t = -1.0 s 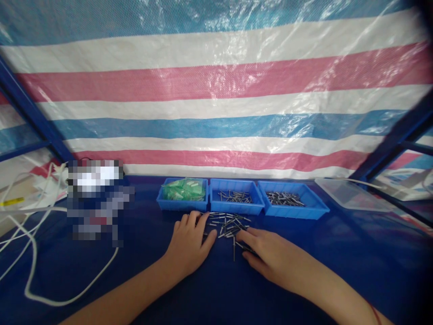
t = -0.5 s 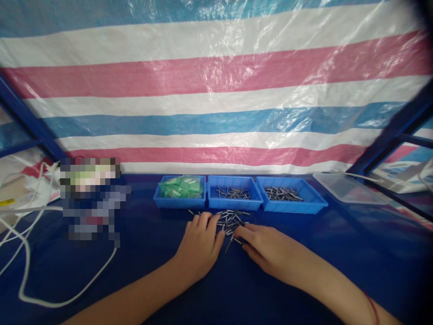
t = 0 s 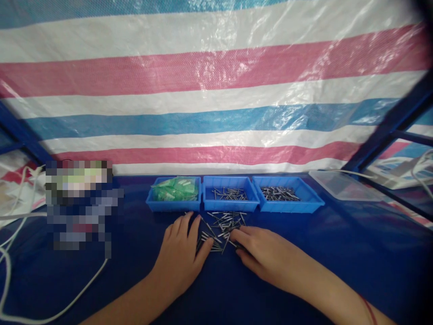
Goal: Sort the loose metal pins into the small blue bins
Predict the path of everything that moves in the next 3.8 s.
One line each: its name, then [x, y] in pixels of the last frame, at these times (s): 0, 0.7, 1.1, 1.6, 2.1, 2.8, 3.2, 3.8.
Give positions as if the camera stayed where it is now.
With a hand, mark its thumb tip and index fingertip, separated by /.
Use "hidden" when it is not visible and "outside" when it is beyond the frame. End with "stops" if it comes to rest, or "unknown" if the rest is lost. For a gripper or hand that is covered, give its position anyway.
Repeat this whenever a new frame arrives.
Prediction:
pile of loose metal pins: [221, 229] [231, 219] [232, 229] [229, 223] [226, 227] stops
silver metal pin: hidden hidden hidden hidden [227, 222] [226, 227] [278, 176] hidden
left hand: [208, 238]/[202, 217] [236, 243]/[234, 219] [231, 264]/[235, 224] [236, 256]/[225, 242] [228, 243]/[223, 230] [221, 233]/[220, 236] [223, 246]/[225, 236] [217, 240]/[222, 237]
right hand: [243, 251]/[238, 252] [241, 247]/[232, 246] [246, 243]/[242, 242] [245, 235]/[244, 239] [238, 224]/[228, 229] [232, 231]/[230, 232] [284, 185]/[282, 187] [243, 225]/[241, 230]

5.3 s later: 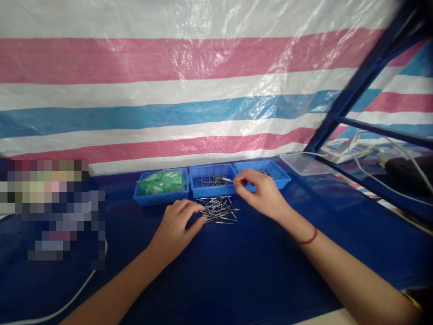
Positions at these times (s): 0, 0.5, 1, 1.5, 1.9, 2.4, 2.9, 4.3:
silver metal pin: hidden hidden [209, 212] [208, 211] [245, 165] hidden hidden hidden
silver metal pin: hidden hidden hidden hidden hidden [209, 211] [209, 213] [238, 179]
left hand: [204, 219]/[204, 212] [204, 222]/[203, 222] [208, 216]/[207, 217] [206, 216]/[206, 217] [213, 231]/[211, 221] [204, 217]/[205, 219] [211, 221]/[208, 223] [254, 242]/[256, 240]
right hand: [237, 185]/[235, 188] [232, 190]/[230, 192] [213, 213]/[214, 217] [215, 215]/[214, 218] [250, 172]/[249, 173] [220, 212]/[217, 211] [212, 215]/[211, 218] [240, 182]/[237, 181]

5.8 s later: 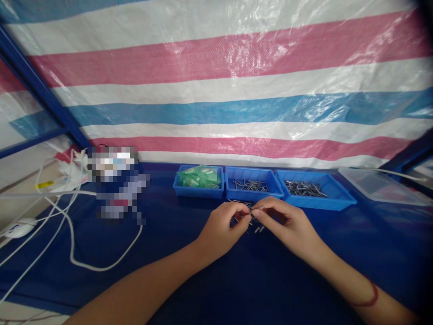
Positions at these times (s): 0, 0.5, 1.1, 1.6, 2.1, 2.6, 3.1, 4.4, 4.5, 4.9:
silver metal pin: [251, 211] [252, 209] [286, 182] hidden hidden hidden hidden hidden hidden hidden
silver metal pin: hidden hidden hidden hidden [249, 211] [252, 214] [250, 215] [289, 183] hidden hidden
left hand: [249, 218]/[250, 216] [247, 214]/[246, 212] [248, 229]/[249, 229] [249, 217]/[250, 219] [243, 212]/[245, 215] [253, 221]/[253, 222] [256, 225]/[253, 225] [245, 224]/[244, 224] [244, 223]/[244, 223] [243, 210]/[245, 212]
right hand: [254, 214]/[254, 215] [258, 214]/[255, 214] [286, 186]/[286, 184] [252, 224]/[247, 217] [257, 215]/[253, 216] [256, 218]/[255, 217] [255, 222]/[252, 221] [286, 188]/[288, 179] [275, 196]/[274, 184] [250, 221]/[244, 212]

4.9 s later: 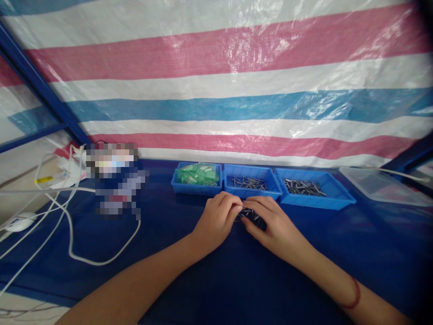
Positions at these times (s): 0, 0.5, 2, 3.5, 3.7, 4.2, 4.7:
left hand: [239, 207]/[242, 210] [238, 206]/[239, 210] [244, 222]/[244, 213] [246, 225]/[247, 223] [247, 225]/[246, 224] [246, 226]/[246, 224] [247, 229]/[247, 224]
right hand: [247, 219]/[240, 210] [254, 209]/[251, 210] [311, 178]/[312, 177] [258, 205]/[255, 206] [256, 206]/[254, 206] stops

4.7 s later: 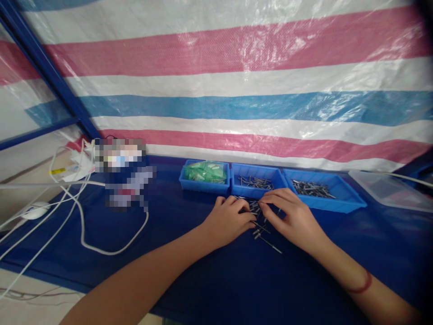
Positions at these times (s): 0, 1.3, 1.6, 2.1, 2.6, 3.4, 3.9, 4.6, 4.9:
silver metal pin: hidden [256, 207] [255, 206] [302, 175] [298, 181] hidden hidden hidden hidden
left hand: [255, 227]/[254, 221] [257, 213]/[255, 214] [253, 209]/[252, 210] [264, 228]/[266, 221] [265, 239]/[263, 237] [257, 213]/[258, 215] [250, 204]/[251, 205] [260, 229]/[262, 215] [253, 225]/[258, 222]
right hand: [263, 206]/[261, 206] [261, 212]/[258, 212] [264, 210]/[259, 211] [305, 183]/[304, 182] [301, 183]/[300, 180] [265, 215]/[261, 212] [260, 213]/[253, 209] [321, 180]/[322, 180] [316, 182]/[320, 179]

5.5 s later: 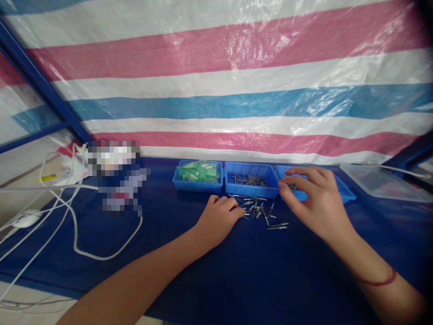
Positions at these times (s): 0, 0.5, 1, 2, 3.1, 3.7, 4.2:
silver metal pin: hidden [248, 208] [248, 207] [289, 170] hidden hidden hidden
left hand: [241, 216]/[244, 216] [246, 209]/[247, 208] [247, 212]/[249, 208] [254, 226]/[254, 214] [242, 206]/[247, 201] [246, 206]/[245, 204] [241, 201]/[238, 201]
right hand: [283, 187]/[281, 186] [252, 216]/[250, 217] [252, 211]/[250, 211] [295, 178]/[294, 178] [255, 211]/[247, 207] [257, 207]/[251, 207] [250, 209]/[247, 210]

